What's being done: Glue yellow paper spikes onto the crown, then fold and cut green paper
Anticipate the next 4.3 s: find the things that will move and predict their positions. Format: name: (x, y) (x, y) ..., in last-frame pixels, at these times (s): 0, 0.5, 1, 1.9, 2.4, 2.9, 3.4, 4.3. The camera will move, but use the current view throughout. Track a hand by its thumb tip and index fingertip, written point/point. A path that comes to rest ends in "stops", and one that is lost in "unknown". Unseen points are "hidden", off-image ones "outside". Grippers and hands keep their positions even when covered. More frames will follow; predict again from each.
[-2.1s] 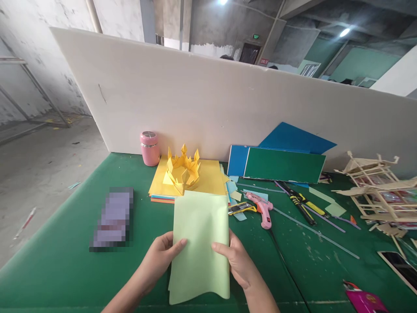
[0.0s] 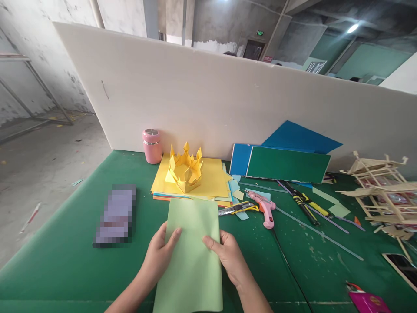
light green paper sheet: (191, 256) (190, 255) (189, 255) (174, 248) (177, 247) (177, 244) (178, 245) (172, 251)
left hand: (183, 225)/(183, 220) (184, 224)/(183, 221) (184, 223)/(182, 222) (161, 227)/(168, 219) (162, 224)/(168, 218) (164, 223)/(169, 216) (156, 228)/(169, 219) (159, 230)/(162, 219)
right hand: (203, 236)/(199, 231) (202, 234)/(198, 233) (202, 234)/(198, 234) (197, 241)/(183, 233) (200, 218)/(190, 212) (202, 266)/(193, 257) (202, 232)/(194, 229) (240, 212)/(224, 205)

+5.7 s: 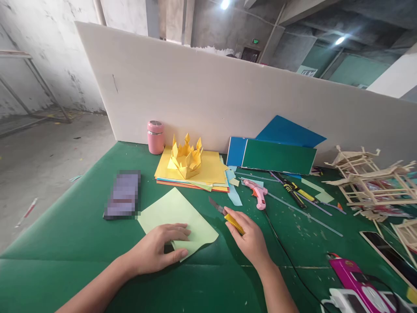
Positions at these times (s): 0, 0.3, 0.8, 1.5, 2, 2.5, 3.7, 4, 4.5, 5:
light green paper sheet: (177, 223) (178, 223) (179, 237) (172, 236) (164, 238) (163, 237) (166, 240) (166, 240) (166, 240) (170, 248)
yellow utility knife: (231, 221) (227, 224) (232, 236) (230, 239) (224, 238) (224, 237) (225, 231) (226, 230) (220, 224) (219, 235)
left hand: (187, 250)/(192, 242) (188, 245)/(195, 240) (184, 222)/(170, 241) (188, 234)/(190, 236) (187, 231)/(196, 223) (189, 236)/(197, 218) (192, 241)/(199, 221) (193, 242)/(199, 221) (193, 243)/(200, 221) (186, 229)/(192, 220)
right hand: (229, 221)/(222, 209) (225, 225)/(217, 212) (226, 238)/(226, 231) (224, 241)/(224, 236) (218, 238)/(213, 233) (221, 235)/(215, 230) (221, 231)/(214, 228) (222, 229)/(215, 226) (213, 223)/(207, 221) (219, 234)/(210, 230)

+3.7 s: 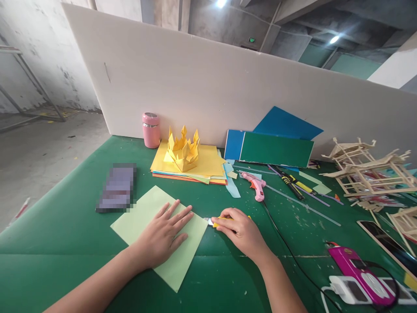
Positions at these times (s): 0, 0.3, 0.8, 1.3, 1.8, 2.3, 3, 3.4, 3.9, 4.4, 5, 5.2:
light green paper sheet: (161, 234) (161, 234) (161, 234) (165, 242) stops
yellow utility knife: (222, 223) (223, 221) (216, 216) (216, 228) (212, 221) (196, 204) (191, 196) (217, 201) stops
left hand: (188, 235)/(196, 215) (189, 235)/(195, 215) (189, 236)/(196, 215) (182, 223)/(188, 214) (184, 226)/(180, 202) (184, 226)/(178, 201) (184, 225)/(179, 202) (183, 222)/(174, 197) stops
right hand: (218, 223)/(211, 221) (219, 221)/(212, 219) (210, 216)/(204, 214) (216, 227)/(207, 223) (208, 220)/(200, 216) (191, 205)/(185, 200) (189, 196)/(183, 192) (219, 180)/(213, 180) (212, 174)/(208, 176) (211, 161)/(210, 164) (206, 175)/(208, 177) (205, 180)/(207, 181)

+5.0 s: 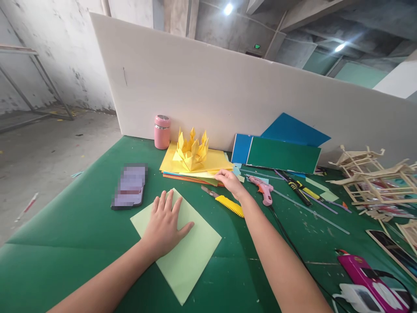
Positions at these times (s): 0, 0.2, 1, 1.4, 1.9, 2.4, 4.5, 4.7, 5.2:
light green paper sheet: (203, 177) (203, 177) (203, 177) (207, 177) (211, 172) (216, 171) (182, 245) (195, 255) (178, 223)
left hand: (193, 221)/(181, 198) (192, 221)/(181, 197) (193, 221)/(181, 198) (193, 221)/(181, 198) (209, 204)/(209, 189) (199, 181)/(205, 174) unknown
right hand: (215, 176)/(217, 179) (214, 181)/(216, 183) (230, 180)/(227, 168) (230, 179)/(226, 179) (231, 168)/(226, 169) (230, 169)/(226, 171) (248, 192)/(247, 198) (228, 199)/(233, 190) (229, 211)/(207, 198)

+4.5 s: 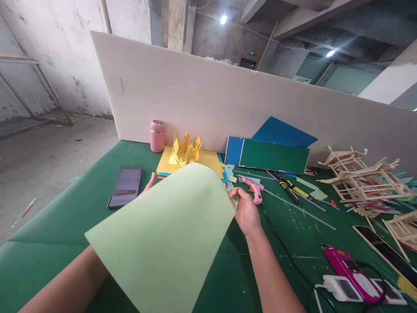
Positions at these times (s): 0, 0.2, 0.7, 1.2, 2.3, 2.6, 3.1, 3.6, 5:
light green paper sheet: (169, 237) (183, 248) (171, 222) (169, 223) (180, 244) (178, 249) (184, 225) (190, 223) (193, 226)
right hand: (237, 191)/(236, 197) (218, 198)/(224, 190) (220, 211)/(199, 198) (208, 211)/(198, 211) (215, 200)/(216, 205) (214, 200)/(212, 203) (200, 204)/(202, 192) (199, 211)/(204, 197) (200, 211)/(204, 199)

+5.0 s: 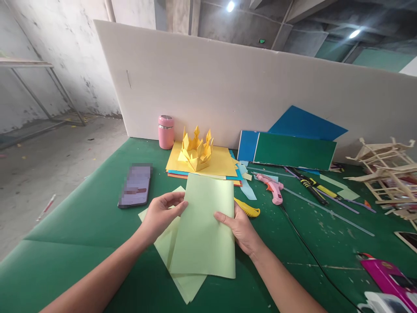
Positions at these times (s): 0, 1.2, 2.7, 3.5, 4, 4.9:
light green paper sheet: (206, 226) (208, 226) (208, 227) (192, 224) stops
left hand: (192, 202)/(187, 196) (192, 201)/(183, 202) (190, 204)/(187, 206) (174, 205)/(177, 210) (173, 205)/(176, 211) (184, 212)/(194, 213)
right hand: (214, 211)/(217, 198) (216, 212)/(219, 198) (216, 213)/(219, 199) (206, 226)/(196, 227) (210, 236)/(208, 244) (215, 214)/(213, 220)

